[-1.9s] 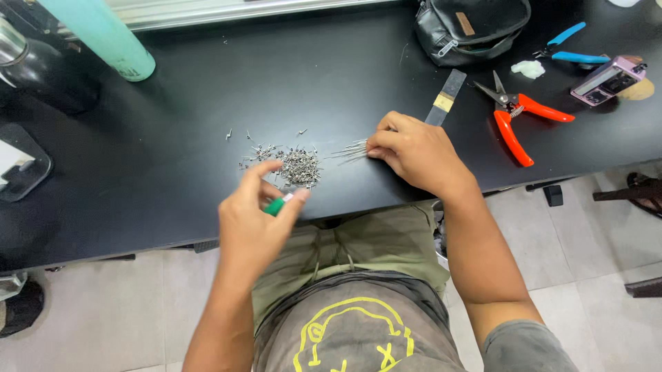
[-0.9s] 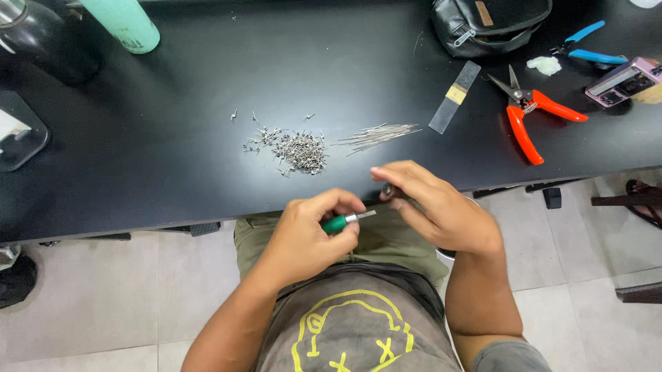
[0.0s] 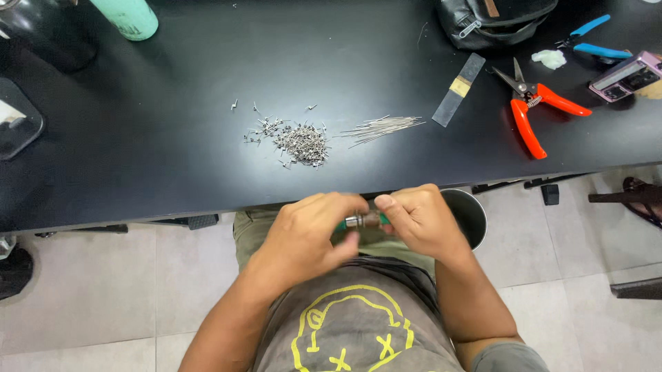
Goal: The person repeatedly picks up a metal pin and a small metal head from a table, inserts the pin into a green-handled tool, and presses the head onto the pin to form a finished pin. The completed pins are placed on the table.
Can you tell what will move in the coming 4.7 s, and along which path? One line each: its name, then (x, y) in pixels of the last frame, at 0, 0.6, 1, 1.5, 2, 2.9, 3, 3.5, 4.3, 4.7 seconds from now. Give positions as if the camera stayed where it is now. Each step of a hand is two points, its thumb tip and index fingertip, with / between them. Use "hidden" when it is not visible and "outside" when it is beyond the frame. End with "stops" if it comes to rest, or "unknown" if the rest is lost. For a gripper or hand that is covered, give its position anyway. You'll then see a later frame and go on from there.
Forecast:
green-handled tool with thin metal shaft: (345, 223) (340, 221) (340, 224) (331, 206) (283, 186) (342, 223) (340, 216) (340, 223) (347, 216) (349, 219)
green-handled tool with round metal socket: (380, 219) (375, 217) (375, 217) (409, 170) (408, 174) (406, 181) (402, 187) (375, 218) (376, 209) (376, 215)
thin metal pin: hidden hidden hidden hidden hidden hidden (357, 204) (361, 209) (358, 221) (358, 220)
left hand: (353, 231)/(364, 208) (340, 219)/(352, 216) (343, 223)/(355, 218) (343, 215)/(348, 164) (314, 176)/(299, 154) (357, 226)/(368, 210) (354, 225)/(361, 202) (354, 232)/(359, 213) (346, 216)/(352, 214) (346, 221)/(358, 213)
right hand: (379, 197)/(392, 234) (370, 225)/(363, 216) (371, 223)/(366, 216) (401, 183)/(393, 160) (392, 128)/(393, 126) (389, 191)/(375, 168) (398, 195)/(380, 170) (384, 224)/(378, 231) (379, 197)/(372, 204) (379, 204)/(372, 210)

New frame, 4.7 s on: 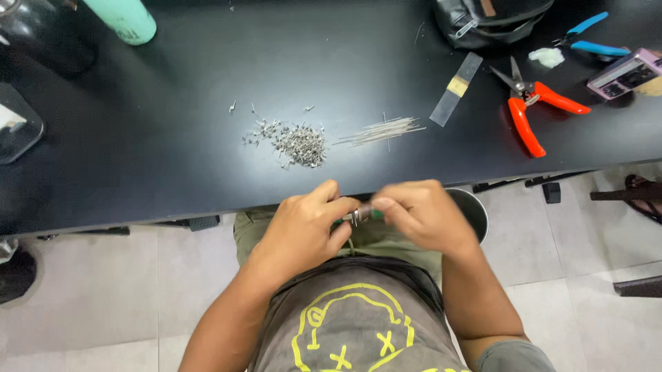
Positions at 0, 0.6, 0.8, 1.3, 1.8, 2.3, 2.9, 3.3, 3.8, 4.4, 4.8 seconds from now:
green-handled tool with thin metal shaft: (346, 217) (310, 190) (266, 167) (297, 196) (325, 206) (344, 223) (336, 210) (343, 217) stops
green-handled tool with round metal socket: (373, 213) (418, 163) hidden hidden hidden hidden (392, 201) (377, 213) stops
thin metal pin: hidden hidden hidden hidden hidden (369, 218) (350, 195) (358, 203) (357, 204) (356, 220) (361, 213)
left hand: (344, 220)/(356, 211) (329, 197)/(319, 144) (292, 158)/(274, 139) (325, 192)/(320, 167) (341, 208)/(348, 182) (361, 228)/(374, 212) (352, 217)/(354, 196) (354, 224)/(351, 204) (349, 212)/(364, 185) (344, 218)/(354, 216) (347, 217)/(364, 178)
right hand: (376, 202)/(370, 208) (403, 177)/(398, 149) (415, 128)/(400, 117) (386, 128)/(398, 131) (398, 118)/(404, 124) (375, 202)/(378, 206) (387, 207)/(383, 196) (380, 198)/(392, 224) (376, 193)/(382, 217) (370, 226)/(363, 215) (374, 201)/(374, 225)

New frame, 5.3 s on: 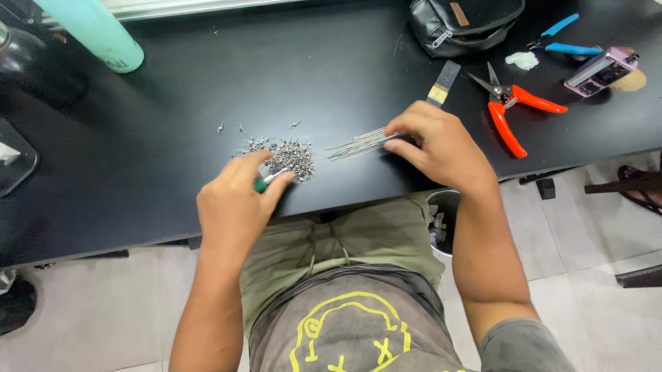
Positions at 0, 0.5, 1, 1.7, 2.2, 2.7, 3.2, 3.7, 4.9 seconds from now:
green-handled tool with thin metal shaft: (263, 184) (322, 227) (332, 235) (327, 234) (328, 233) (330, 227) (335, 232) (269, 185) (331, 229)
green-handled tool with round metal socket: (369, 217) (379, 209) (389, 200) (359, 228) (363, 225) (361, 220) (364, 227) hidden hidden
left hand: (287, 176)/(271, 156) (338, 229)/(347, 210) (349, 240)/(360, 227) (341, 240)/(345, 221) (332, 229)/(344, 219) (334, 225)/(351, 196) (337, 233)/(352, 203) (293, 178)/(278, 154) (347, 232)/(361, 215)
right hand: (390, 144)/(385, 134) (369, 164)/(376, 166) (359, 218)/(360, 211) (366, 230)/(361, 238) (364, 230)/(355, 225) (357, 203)/(374, 228) (362, 211)/(375, 242) (392, 145)/(385, 135) (365, 195)/(366, 199)

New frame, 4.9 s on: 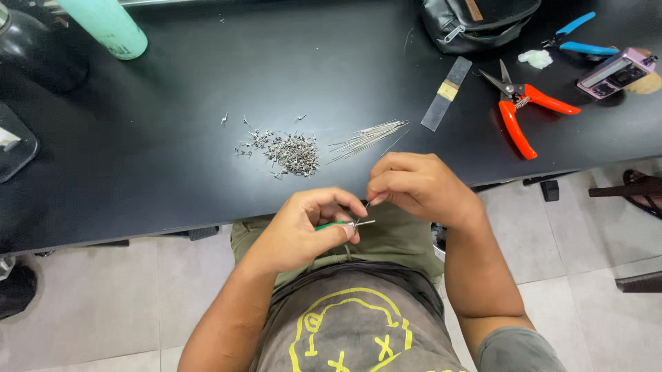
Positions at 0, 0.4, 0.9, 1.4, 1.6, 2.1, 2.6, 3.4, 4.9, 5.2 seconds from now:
green-handled tool with thin metal shaft: (334, 226) (329, 219) (332, 226) (336, 225) (334, 226) (336, 223) (325, 217) hidden (335, 225) (343, 224)
green-handled tool with round metal socket: hidden (391, 193) (365, 221) (362, 221) (364, 221) (362, 215) (380, 200) hidden (368, 219) (376, 218)
thin metal pin: (363, 212) (347, 201) (350, 209) (346, 232) (347, 219) (346, 225) hidden hidden hidden hidden
thin metal pin: (395, 143) (395, 143) (395, 143) (395, 143) (395, 143) (395, 143) (395, 143) hidden (354, 216) (359, 221)
left hand: (350, 229)/(365, 213) (346, 227)/(349, 202) (347, 233)/(351, 212) (337, 224)/(340, 223) (337, 225)/(358, 194) (333, 223)/(343, 220) (339, 229)/(338, 172) (333, 207)/(341, 189) (350, 232)/(353, 212) (346, 228)/(359, 209)
right hand: (370, 192)/(370, 196) (384, 200)/(372, 179) (371, 228)/(371, 239) (362, 234)/(351, 226) (366, 206)/(372, 230) (367, 208)/(358, 209) (379, 204)/(367, 193) (383, 146)/(386, 147) (374, 222)/(371, 233) (376, 201)/(375, 218)

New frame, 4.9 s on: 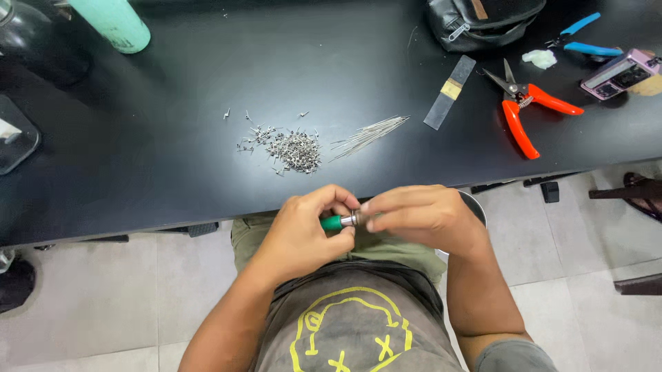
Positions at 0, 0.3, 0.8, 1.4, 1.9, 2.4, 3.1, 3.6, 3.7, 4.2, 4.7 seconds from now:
green-handled tool with thin metal shaft: (335, 223) (343, 223) (342, 219) (341, 224) (267, 171) (337, 215) (332, 214) (333, 218) (335, 224) (338, 220) (335, 225)
green-handled tool with round metal socket: (368, 218) (376, 218) (370, 212) (372, 222) hidden hidden (388, 199) (376, 206) (368, 215) (363, 218) (370, 217)
thin metal pin: hidden hidden hidden hidden hidden hidden (350, 203) (351, 208) (356, 216) (348, 228) (352, 226)
left hand: (350, 231)/(353, 211) (346, 227)/(359, 208) (341, 220)/(349, 215) (343, 227)/(361, 191) (289, 162)/(276, 145) (349, 222)/(359, 205) (349, 219)/(353, 199) (351, 223)/(351, 202) (352, 229)/(358, 209) (339, 221)/(341, 221) (344, 225)/(358, 202)
right hand: (374, 221)/(371, 232) (377, 200)/(375, 217) (370, 224)/(364, 212) (371, 207)/(376, 228) (392, 139)/(386, 127) (376, 168)/(381, 175) (385, 207)/(374, 190) (383, 210)/(377, 218) (376, 225)/(376, 237) (363, 233)/(355, 219) (368, 221)/(364, 215)

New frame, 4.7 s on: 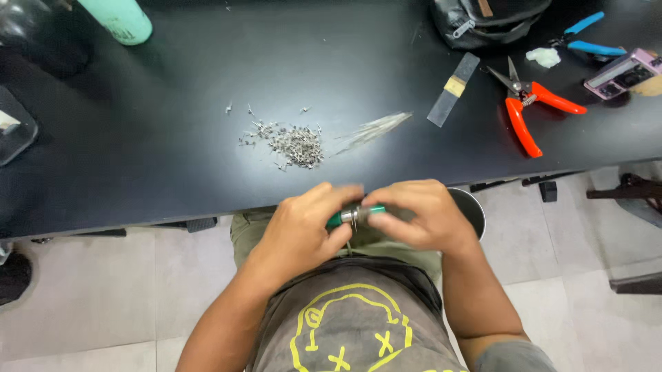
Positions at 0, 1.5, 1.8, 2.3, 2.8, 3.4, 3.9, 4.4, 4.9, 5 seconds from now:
green-handled tool with thin metal shaft: (338, 219) (338, 208) (346, 219) (336, 208) (341, 215) (349, 212) (342, 217) (306, 183) (275, 165) (285, 177)
green-handled tool with round metal socket: (373, 211) hidden hidden (395, 196) (373, 210) (372, 206) (376, 213) (417, 150) hidden hidden
thin metal pin: hidden hidden (372, 214) (352, 188) (359, 199) (359, 209) (357, 219) hidden hidden hidden
left hand: (347, 219)/(361, 196) (354, 213)/(364, 194) (364, 223)/(374, 210) (355, 213)/(357, 191) (355, 221)/(353, 198) (341, 208)/(360, 199) (346, 216)/(357, 211) (322, 187)/(312, 132) (303, 149)/(300, 142) (312, 165)/(316, 150)
right hand: (371, 215)/(368, 209) (383, 159)/(392, 161) (373, 206)/(375, 208) (390, 203)/(382, 185) (378, 200)/(384, 216) (377, 190)/(385, 215) (373, 219)/(367, 207) (400, 164)/(394, 137) (385, 117)/(394, 123) (393, 112)/(400, 118)

